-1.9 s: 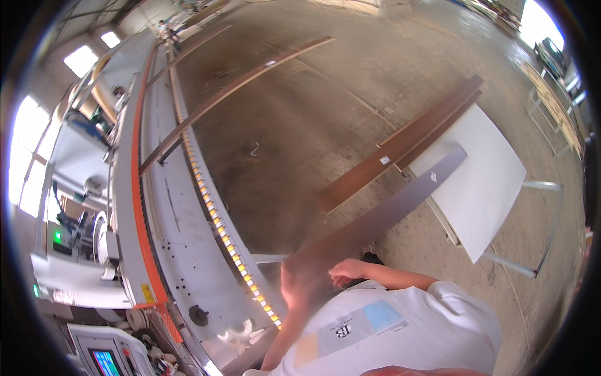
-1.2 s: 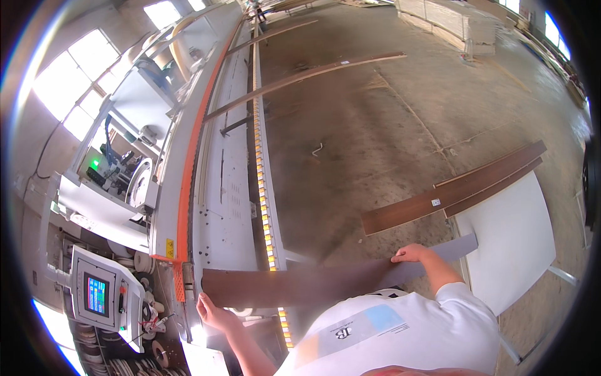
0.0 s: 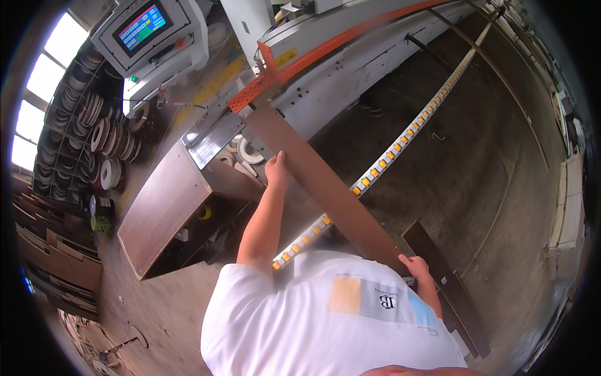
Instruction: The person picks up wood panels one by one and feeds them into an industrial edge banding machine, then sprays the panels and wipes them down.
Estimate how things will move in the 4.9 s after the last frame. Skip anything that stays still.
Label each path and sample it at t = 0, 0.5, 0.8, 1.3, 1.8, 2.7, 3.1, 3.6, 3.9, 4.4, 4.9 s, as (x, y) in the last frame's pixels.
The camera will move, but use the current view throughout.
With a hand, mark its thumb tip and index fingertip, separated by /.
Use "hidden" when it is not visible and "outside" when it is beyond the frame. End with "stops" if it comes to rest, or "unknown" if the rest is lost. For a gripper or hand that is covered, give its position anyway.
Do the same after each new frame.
narrow brown wood panel: (346, 210) (336, 196) (337, 194) (348, 181) (374, 157) (499, 89) stops
long brown wood panel: (449, 285) (449, 285) (449, 285) (449, 285) (449, 285) (449, 285) (449, 285) (443, 289) (443, 290) (456, 305) (455, 308)
left hand: (281, 152)/(285, 158) (269, 134)/(253, 131) (267, 132)/(252, 129) (277, 122)/(264, 117) (302, 101)/(288, 96) (398, 217)/(391, 220) (379, 232)/(375, 232) (388, 223)/(383, 216) (396, 228)/(390, 223) (401, 247)/(395, 245) (405, 248)/(401, 245)
right hand: (399, 256)/(407, 264) (390, 234)/(396, 244) (389, 227)/(395, 238) (401, 216)/(405, 227) (421, 190)/(426, 194) (367, 306)/(361, 305) (363, 302)/(352, 301) (351, 304)/(342, 307) (346, 305)/(336, 308) (362, 301)/(357, 302) (381, 302)/(376, 301)

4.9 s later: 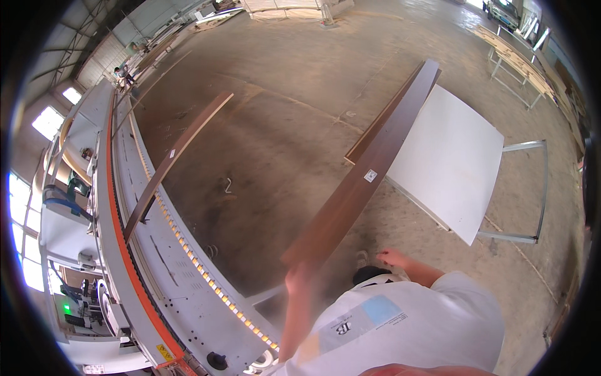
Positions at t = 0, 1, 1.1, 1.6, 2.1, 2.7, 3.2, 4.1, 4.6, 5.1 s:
long brown wood panel: (377, 160) (326, 262) (326, 261) (324, 259) (331, 261) (332, 270) (307, 286) (295, 289) (275, 271) (250, 253)
left hand: (302, 264)/(302, 264) (225, 366)/(217, 365) (223, 363)/(215, 362) outside (256, 350)/(243, 354) (251, 350)/(241, 354) (230, 366)/outside (220, 368)/outside (205, 353)/(211, 364) (192, 332)/(191, 339)
right hand: (377, 256)/(379, 258) (330, 277)/(335, 281) (332, 276)/(337, 279) (346, 254)/(350, 258) (380, 200)/(383, 205) (382, 186)/(379, 194) (367, 192)/(365, 200) (348, 205)/(349, 210) (330, 198)/(331, 201) (293, 217)/(296, 218)

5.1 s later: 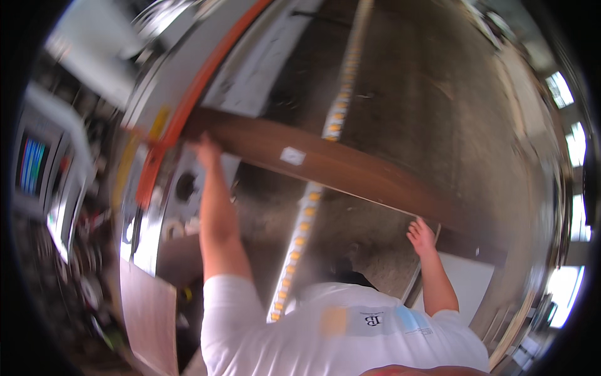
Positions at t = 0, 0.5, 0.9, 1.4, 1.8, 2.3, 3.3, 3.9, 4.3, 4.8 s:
long brown wood panel: (352, 172) (499, 182) stops
wide brown wood panel: (472, 249) (472, 249) (472, 249) (472, 249) (472, 249) (472, 249) (459, 250) (463, 264) (448, 282) (406, 291)
left hand: (209, 134)/(195, 134) (303, 200)/(302, 187) (329, 270)/(332, 264) (337, 278)/(337, 275) (360, 274)/(359, 272) (374, 254)/(372, 252) (428, 244)/(423, 242) (425, 268)/(421, 264) (397, 283)/(395, 276) (324, 282)/(319, 283)
right hand: (420, 219)/(417, 220) outside outside outside outside outside (481, 331)/(476, 328) outside/(462, 372) outside (409, 314)/(404, 313)

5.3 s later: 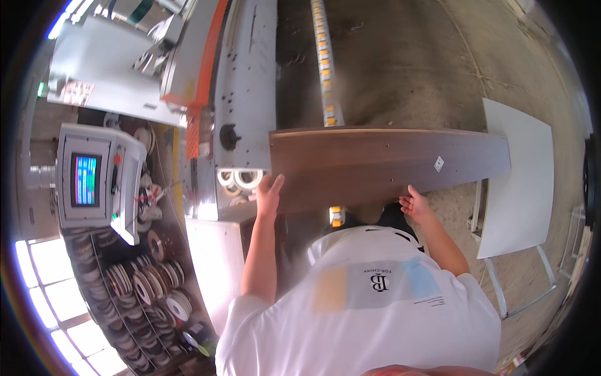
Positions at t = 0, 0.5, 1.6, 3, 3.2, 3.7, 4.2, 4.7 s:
wide brown wood panel: (385, 166) (380, 157) (387, 158) (378, 161) (380, 162) (398, 164) (412, 163) (413, 163)
spray gun with long nozzle: (153, 196) (153, 196) (132, 231) (204, 264) (211, 248) (245, 252) hidden hidden
left hand: (282, 175)/(280, 181) (229, 187)/(226, 183) (141, 220)/(142, 219) (215, 265)/(206, 261) (224, 252)/(214, 247) (242, 253)/(230, 247) (357, 230)/(346, 222) (361, 238)/(352, 231)
right hand: (410, 184)/(405, 191) (410, 178)/(407, 183) (411, 183)/(412, 187) (401, 182)/(400, 185) (398, 183)/(398, 188) (411, 185)/(408, 190) (430, 184)/(423, 187) (441, 180)/(433, 184)

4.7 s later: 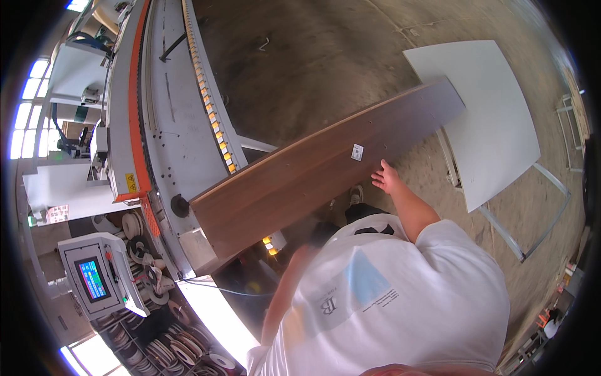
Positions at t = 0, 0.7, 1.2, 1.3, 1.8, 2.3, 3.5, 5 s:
wide brown wood panel: (331, 164) (324, 165) (318, 157) (319, 156) (319, 153) (320, 158) (327, 165) (265, 171)
spray gun with long nozzle: hidden (257, 319) (230, 324) (217, 321) (151, 301) (145, 286) (140, 277) (140, 277)
left hand: (321, 250)/(313, 245) (270, 312)/(271, 314) (241, 319)/(237, 324) (229, 317)/(224, 320) (156, 295)/(154, 296) (149, 269)/(152, 269) (254, 220)/(236, 213) (195, 223)/(186, 225)
right hand: (382, 160)/(377, 166) (382, 153)/(380, 159) (375, 153)/(375, 160) (372, 155)/(373, 160) (355, 170)/(358, 175) (358, 199)/(364, 202) (416, 144)/(415, 150) (367, 133)/(363, 145)

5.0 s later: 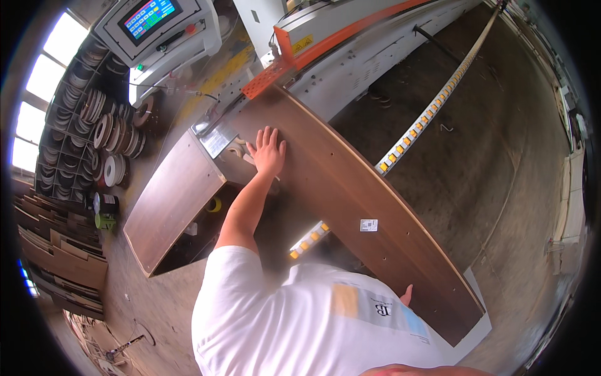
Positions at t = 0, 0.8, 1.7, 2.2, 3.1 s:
wide brown wood panel: (362, 207) (362, 182) (409, 141) (455, 159) (455, 159)
left hand: (283, 142)/(275, 130) (286, 120)/(279, 110) (341, 112)/(341, 101) (347, 264)/(352, 260) outside
right hand: (412, 283)/(400, 279) (412, 262)/(403, 264) (419, 246)/(416, 247) (330, 316)/(327, 316) (281, 338)/(279, 334)

